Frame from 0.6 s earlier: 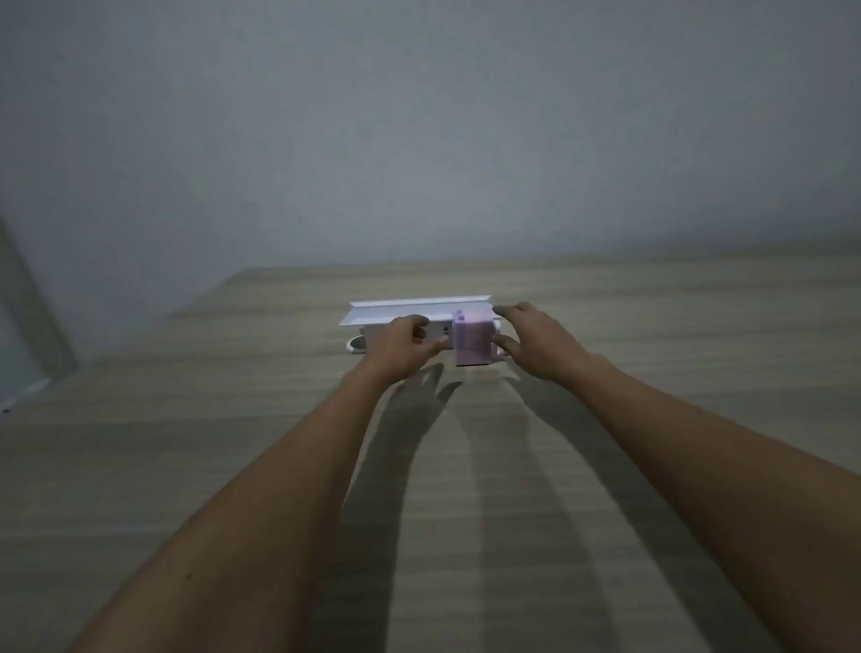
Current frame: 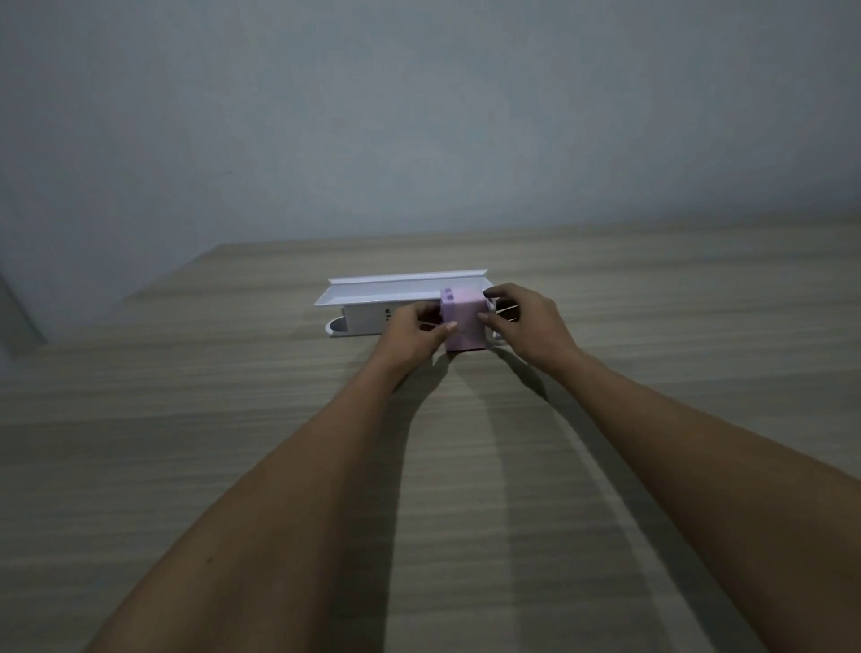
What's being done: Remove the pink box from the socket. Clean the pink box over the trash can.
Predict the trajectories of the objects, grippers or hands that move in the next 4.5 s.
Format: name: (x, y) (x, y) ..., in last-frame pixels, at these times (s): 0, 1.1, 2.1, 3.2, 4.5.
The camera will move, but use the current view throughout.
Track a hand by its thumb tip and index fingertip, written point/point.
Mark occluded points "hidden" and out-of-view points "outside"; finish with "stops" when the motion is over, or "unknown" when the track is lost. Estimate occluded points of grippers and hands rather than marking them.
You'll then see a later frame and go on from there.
pink box-shaped pencil sharpener: (464, 319) (455, 502) (463, 490) outside outside
translucent pink shavings drawer: hidden hidden (367, 518) outside outside
left hand: (452, 329)/(447, 312) (434, 514)/(413, 465) (344, 566)/(324, 462) outside/(809, 503) outside
right hand: (485, 319)/(487, 296) (493, 499)/(497, 447) (481, 525)/(485, 411) outside unknown

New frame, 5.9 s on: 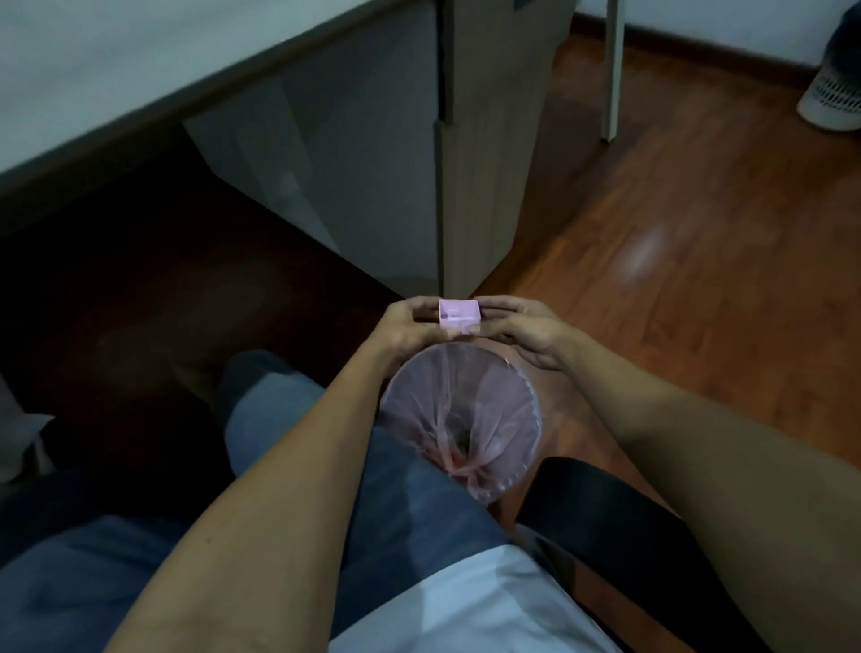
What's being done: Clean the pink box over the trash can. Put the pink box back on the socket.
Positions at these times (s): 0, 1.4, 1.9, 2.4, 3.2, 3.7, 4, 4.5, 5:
translucent pink shavings drawer: (459, 316) hidden outside outside outside hidden hidden hidden hidden
right hand: (472, 336)/(470, 308) outside outside outside outside outside outside outside outside

